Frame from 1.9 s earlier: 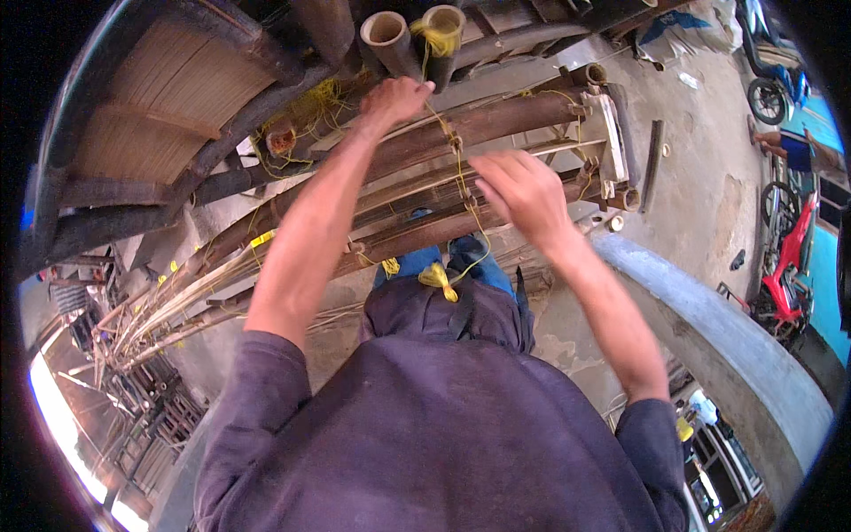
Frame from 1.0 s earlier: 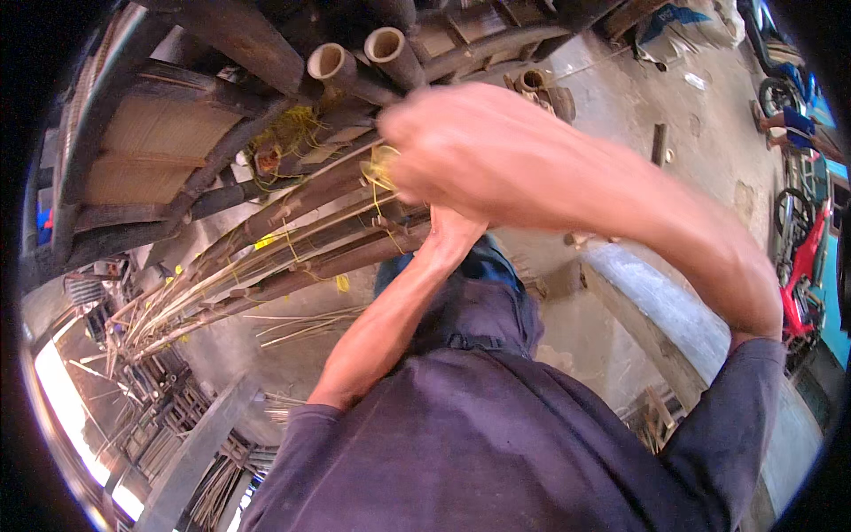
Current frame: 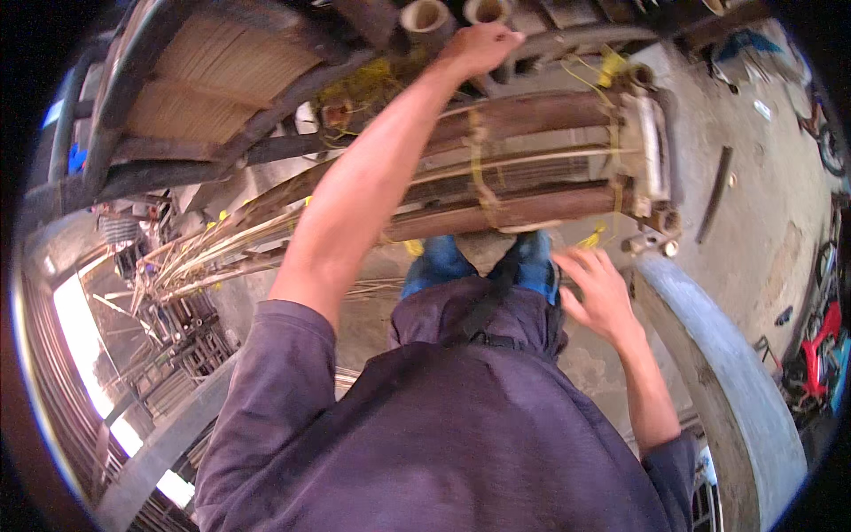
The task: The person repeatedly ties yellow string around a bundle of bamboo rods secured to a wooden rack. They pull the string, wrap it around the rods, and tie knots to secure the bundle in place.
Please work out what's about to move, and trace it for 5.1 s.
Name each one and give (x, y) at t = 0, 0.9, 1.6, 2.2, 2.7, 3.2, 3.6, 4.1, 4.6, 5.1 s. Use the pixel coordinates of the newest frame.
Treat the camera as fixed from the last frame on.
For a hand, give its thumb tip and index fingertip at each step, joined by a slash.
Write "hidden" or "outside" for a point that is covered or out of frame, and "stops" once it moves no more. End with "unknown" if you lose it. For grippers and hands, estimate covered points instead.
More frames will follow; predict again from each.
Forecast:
yellow string bundle: (414, 246) (328, 125) (344, 133) (344, 133) (344, 133) hidden hidden hidden hidden hidden
yellow string bundle: hidden (307, 264) (307, 264) (223, 179) (271, 163) (310, 125) hidden hidden hidden hidden
yellow string bundle: hidden hidden hidden hidden (314, 280) (340, 262) stops
yellow string bundle: hidden hidden hidden (287, 267) (287, 267) (287, 267) (271, 280) (243, 186) (250, 174) hidden
yellow string bundle: hidden hidden hidden hidden hidden hidden (223, 218) (251, 252) (282, 286) hidden
left hand: (519, 38)/(507, 43) (391, 198)/(390, 195) (340, 105)/(346, 113) (314, 215)/(316, 211) (289, 183)/(300, 191) (272, 146)/(284, 145) (251, 221)/(258, 212) (272, 231)/(273, 230) (264, 169)/(266, 176) (206, 204)/(214, 199)
right hand: (559, 298)/(549, 262) (332, 134)/(342, 126) (373, 323)/(356, 279) (229, 190)/(237, 167) (312, 274)/(313, 264) (330, 228)/(327, 224) (269, 275)/(280, 271) (239, 190)/(250, 190) (278, 284)/(268, 277) (266, 310)/(282, 288)

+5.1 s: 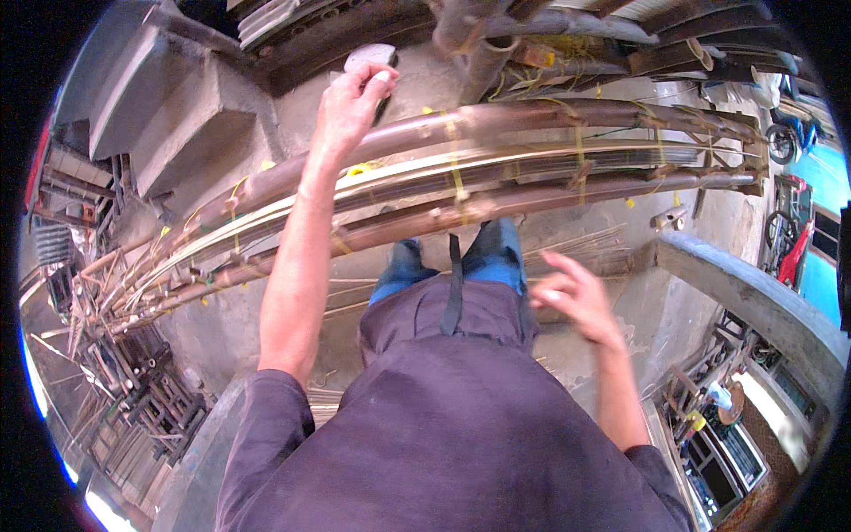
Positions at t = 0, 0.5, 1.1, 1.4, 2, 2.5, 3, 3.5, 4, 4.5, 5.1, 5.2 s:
yellow string bundle: hidden (336, 192) (436, 147) (447, 151) hidden hidden (419, 112) stops
yellow string bundle: (427, 112) (405, 198) (394, 248) (390, 266) hidden hidden (459, 240) stops
yellow string bundle: hidden hidden hidden hidden (384, 262) (315, 128) (286, 77) (345, 94) (399, 114) stops
yellow string bundle: hidden (331, 133) (331, 133) (331, 133) (331, 133) (331, 133) (336, 299) hidden hidden hidden (352, 259) (352, 259)
yellow string bundle: hidden (279, 277) (279, 277) (279, 277) (279, 277) (279, 277) (279, 277) (279, 277) (244, 235) (211, 190) (256, 155) (263, 162)
yellow string bundle: hidden hidden hidden hidden hidden (278, 161) (278, 161) (278, 161) (278, 161) (278, 161) (258, 308) hidden
left hand: (390, 75)/(397, 77) (450, 173)/(441, 171) (430, 170)/(423, 167) (438, 127)/(440, 140) (326, 101)/(329, 94) (341, 196)/(338, 194) (332, 111)/(329, 130) (244, 130)/(258, 126) (238, 243)/(237, 222) (253, 227)/(254, 223) (244, 151)/(248, 163) (263, 135)/(268, 143)
right hand: (556, 276)/(551, 243) (374, 120)/(376, 95) (395, 109)/(403, 94) (399, 252)/(396, 248) (355, 278)/(362, 260) (300, 126)/(315, 114) (320, 272)/(318, 267) (278, 275)/(286, 280) (193, 250)/(204, 223) (205, 162)/(223, 127) (253, 303)/(250, 296) (260, 305)/(256, 298)

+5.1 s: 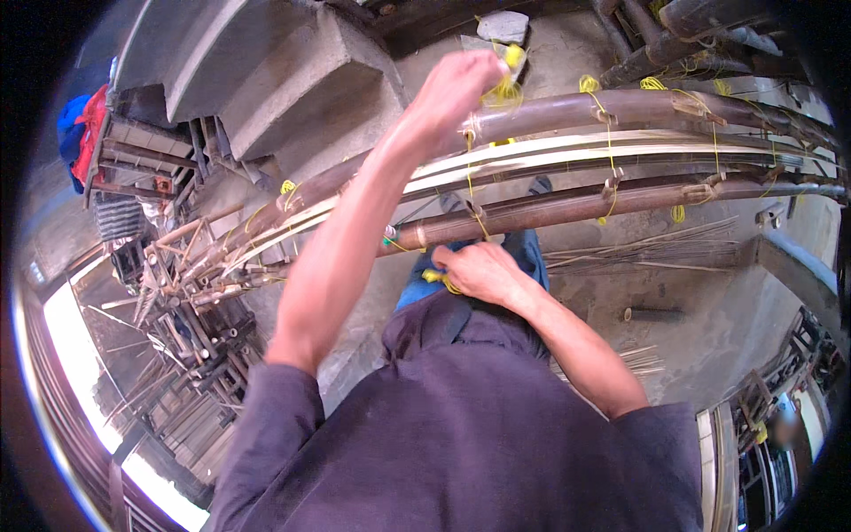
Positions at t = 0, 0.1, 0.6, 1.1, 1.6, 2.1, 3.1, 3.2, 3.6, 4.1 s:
yellow string bundle: (505, 82) (477, 100) (411, 132) (411, 132) (411, 132) hidden hidden hidden hidden hidden
yellow string bundle: (436, 278) hidden hidden hidden (471, 252) hidden hidden hidden hidden hidden
yellow string bundle: hidden hidden (392, 273) (334, 152) (362, 89) hidden hidden hidden hidden hidden
yellow string bundle: hidden hidden hidden hidden (385, 279) (403, 271) (443, 253) (443, 253) (443, 253) hidden
yellow string bundle: hidden hidden hidden hidden hidden (354, 271) (354, 271) (355, 273) (223, 236) (269, 221)
left hand: (482, 75)/(479, 93) (479, 68)/(478, 79) (358, 190)/(371, 185) (388, 190)/(392, 190) (373, 109)/(369, 133) (294, 140)/(309, 132) (238, 249)/(244, 241) (249, 244)/(253, 234) (316, 231)/(318, 227) (296, 234)/(305, 236)
right hand: (452, 271)/(446, 262) (460, 274)/(454, 265) (409, 270)/(417, 265) (340, 126)/(348, 118) (383, 281)/(382, 274) (397, 192)/(402, 181) (369, 292)/(377, 297) (354, 287)/(363, 290) (217, 235)/(211, 222) (314, 295)/(327, 294)

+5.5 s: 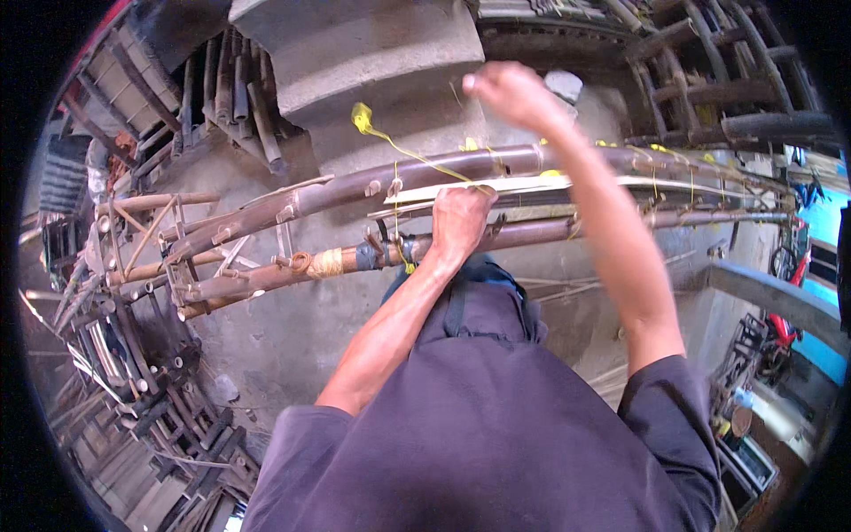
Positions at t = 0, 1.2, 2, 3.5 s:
yellow string bundle: (408, 267) hidden (309, 128) hidden
left hand: (493, 198)/(491, 194) (383, 130)/(387, 126) (410, 210)/(405, 214) (523, 195)/(526, 158)
right hand: (477, 89)/(481, 92) (442, 210)/(434, 203) (368, 109)/(385, 110) (512, 355)/(521, 352)

